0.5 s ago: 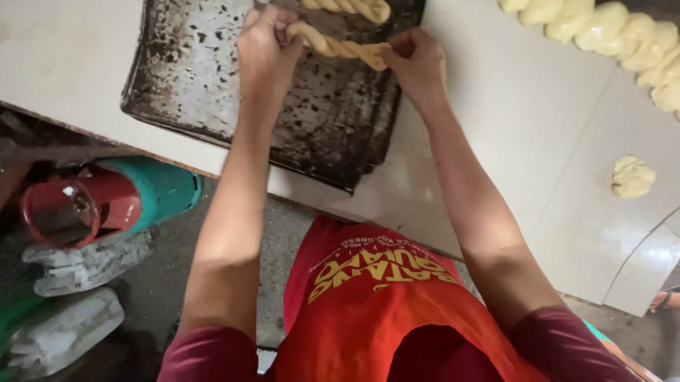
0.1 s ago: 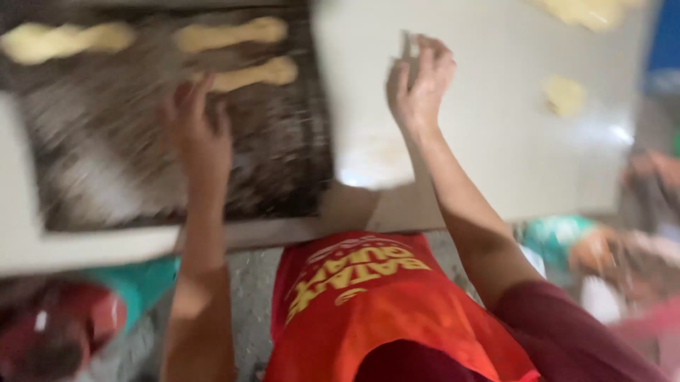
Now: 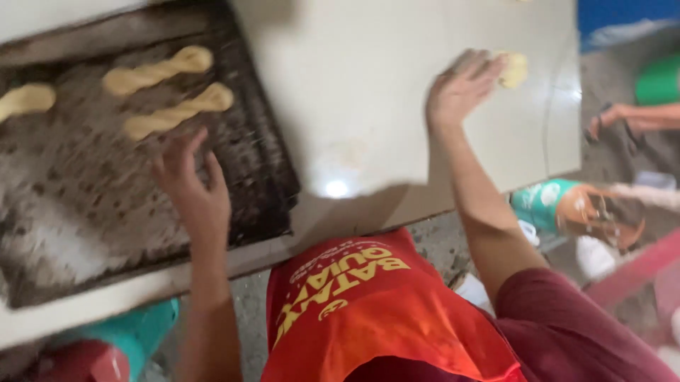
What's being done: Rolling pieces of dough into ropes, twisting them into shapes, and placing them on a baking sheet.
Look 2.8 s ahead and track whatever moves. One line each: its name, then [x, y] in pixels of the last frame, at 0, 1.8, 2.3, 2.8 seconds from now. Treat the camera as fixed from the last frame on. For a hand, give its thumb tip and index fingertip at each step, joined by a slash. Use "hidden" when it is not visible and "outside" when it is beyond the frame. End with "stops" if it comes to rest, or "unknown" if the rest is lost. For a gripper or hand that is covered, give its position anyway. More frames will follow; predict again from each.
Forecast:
piece of pale yellow dough: [511, 70] [450, 91] [450, 117] [449, 140]
left hand: [204, 150]/[204, 131] [446, 55]/[429, 49] unknown
right hand: [454, 70]/[483, 49] [420, 104]/[426, 67] unknown

